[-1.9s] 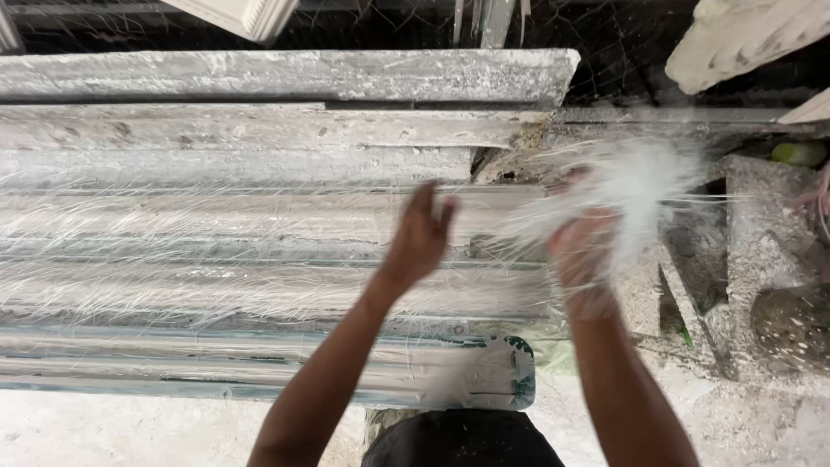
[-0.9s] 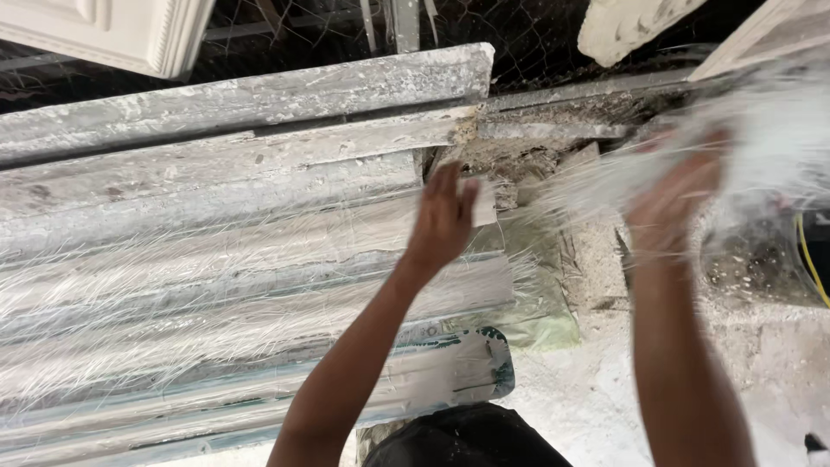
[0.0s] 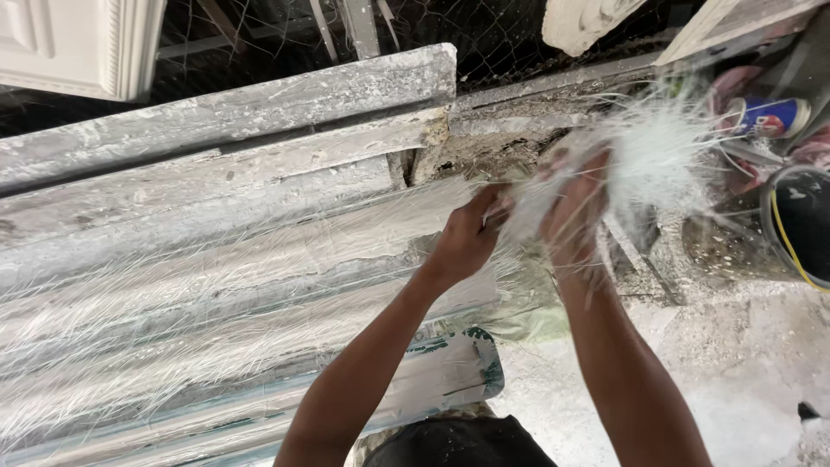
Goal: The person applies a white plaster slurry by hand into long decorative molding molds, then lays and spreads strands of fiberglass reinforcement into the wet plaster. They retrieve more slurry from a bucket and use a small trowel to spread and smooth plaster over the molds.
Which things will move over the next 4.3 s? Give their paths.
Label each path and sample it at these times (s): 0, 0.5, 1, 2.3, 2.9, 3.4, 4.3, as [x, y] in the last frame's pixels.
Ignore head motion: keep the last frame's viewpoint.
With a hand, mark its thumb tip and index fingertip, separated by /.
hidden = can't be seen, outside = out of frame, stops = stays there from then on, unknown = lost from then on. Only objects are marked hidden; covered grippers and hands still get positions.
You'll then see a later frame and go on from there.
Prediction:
bundle of white fiberglass strands: [625, 158] [756, 121] [660, 135] [245, 222] [112, 231] [42, 228] outside
left hand: [492, 204]/[493, 189] [409, 201]/[409, 203] [284, 242]/[283, 245] [19, 290]/[32, 292] outside outside outside
right hand: [614, 150]/[596, 134] [819, 83]/[786, 67] [713, 108]/[684, 106] [215, 169]/[223, 153] [84, 195]/[85, 186] [10, 206]/[27, 186] outside

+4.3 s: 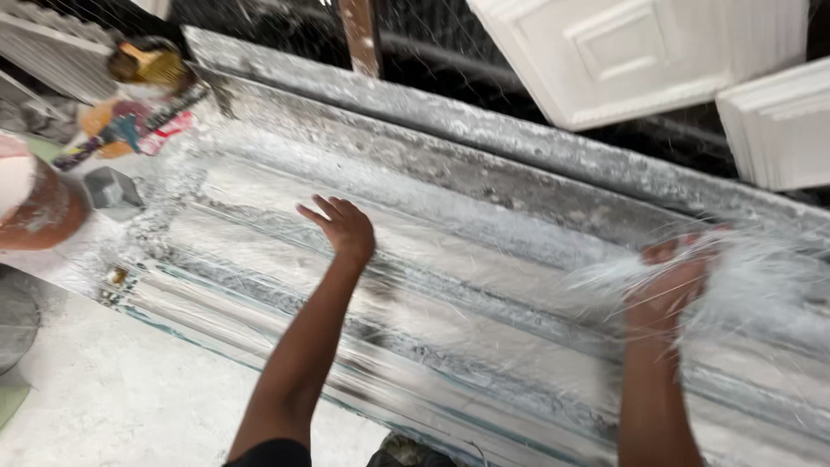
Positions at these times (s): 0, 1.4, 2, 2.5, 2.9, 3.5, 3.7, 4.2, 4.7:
bundle of white fiberglass strands: [707, 275] [481, 244] [191, 353] outside outside hidden hidden hidden hidden
left hand: [372, 217]/[359, 197] [218, 162]/[213, 142] [80, 353]/[111, 339] outside outside outside outside outside outside
right hand: [715, 254]/[704, 241] [506, 222]/[494, 217] [195, 309]/[196, 304] outside outside outside outside outside outside

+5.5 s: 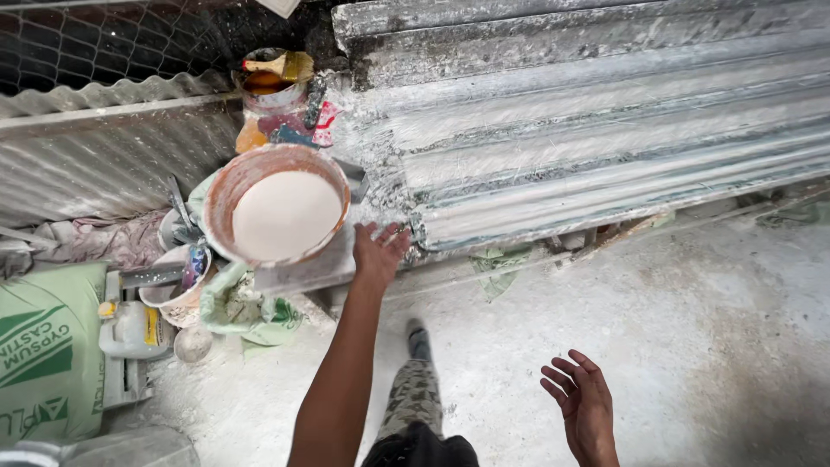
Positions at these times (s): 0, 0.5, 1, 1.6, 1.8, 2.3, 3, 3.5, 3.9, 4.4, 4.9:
small gray metal scoop: [353, 180] [351, 153] [384, 11] outside [358, 26] [262, 140] [278, 170] [319, 84] [444, 28] [432, 52] [429, 61]
left hand: [355, 221]/[376, 220] [341, 204]/[343, 206] [343, 135]/[327, 129] [362, 138]/[365, 136] [317, 160]/[314, 158] [263, 217]/[228, 209] [254, 238]/[249, 236] [270, 186]/[264, 178] [358, 131]/[356, 131] [376, 135]/[372, 132] [380, 138]/[371, 135]
right hand: [579, 365]/[569, 352] [594, 267]/[586, 259] [520, 176]/[510, 175] [410, 172]/[402, 172] [414, 177]/[407, 175] [411, 178]/[400, 164] [429, 182]/[420, 179] [474, 169]/[463, 169] [551, 169]/[539, 169] [567, 170]/[556, 171] [574, 172]/[564, 172]

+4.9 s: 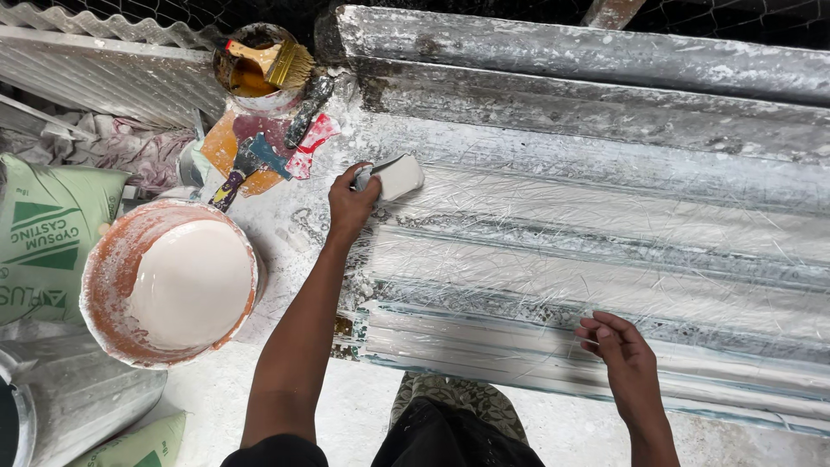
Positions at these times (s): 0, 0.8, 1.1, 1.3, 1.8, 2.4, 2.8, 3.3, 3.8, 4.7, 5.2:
small gray metal scoop: [393, 178] [579, 191] [695, 203] [787, 213] outside outside outside outside outside outside [756, 242]
left hand: [378, 177]/[373, 165] [568, 184]/[559, 167] [688, 196]/[673, 180] [783, 207]/[772, 187] outside outside outside outside outside outside [773, 243]/[754, 221]
right hand: [603, 329]/[594, 315] [765, 411]/[750, 392] outside outside outside outside outside outside outside outside [785, 288]/[766, 283]

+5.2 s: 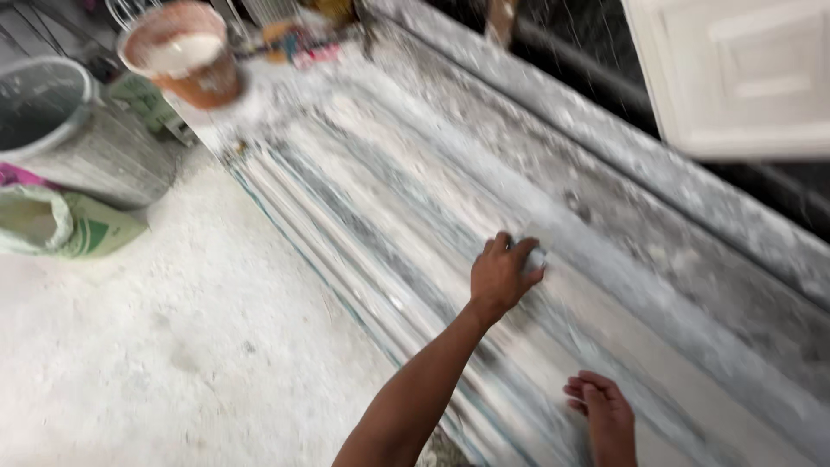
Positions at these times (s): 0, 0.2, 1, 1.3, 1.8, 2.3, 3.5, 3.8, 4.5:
small gray metal scoop: [530, 259] [464, 180] [221, 96] [232, 100] [232, 47] [313, 127] [357, 176] [403, 211] [596, 390]
left hand: [542, 268]/[536, 239] [465, 192]/[454, 167] [224, 107]/[227, 88] [221, 89]/[226, 90] [204, 49]/[221, 44] [296, 113]/[310, 117] [351, 166]/[359, 158] [395, 199]/[403, 189] [590, 376]/[597, 355]
right hand: [590, 383]/[581, 374] [524, 308]/[517, 300] [347, 195]/[349, 193] [342, 203]/[345, 200] [352, 226]/[356, 222] [365, 283]/[371, 278] [370, 343]/[380, 338] [403, 451]/[413, 442] outside

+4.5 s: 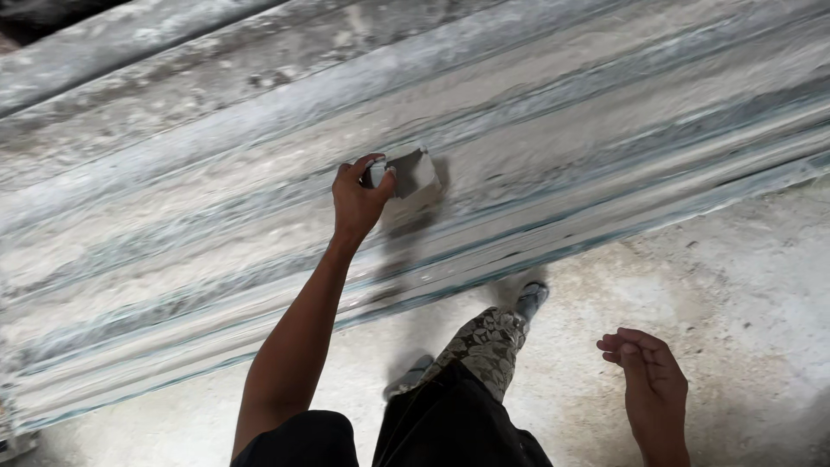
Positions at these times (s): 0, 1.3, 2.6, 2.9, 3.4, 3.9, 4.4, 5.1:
small gray metal scoop: [407, 173] outside outside [707, 52] [448, 145] [278, 223] [96, 275] outside
left hand: [392, 171]/[382, 154] outside outside [729, 61]/[699, 51] [492, 146]/[461, 133] [294, 224]/[258, 213] [112, 285]/[78, 277] outside
right hand: [628, 344]/[621, 331] outside outside outside [631, 159]/[615, 160] [424, 199]/[416, 201] [265, 243]/[262, 244] [166, 308]/[166, 305]

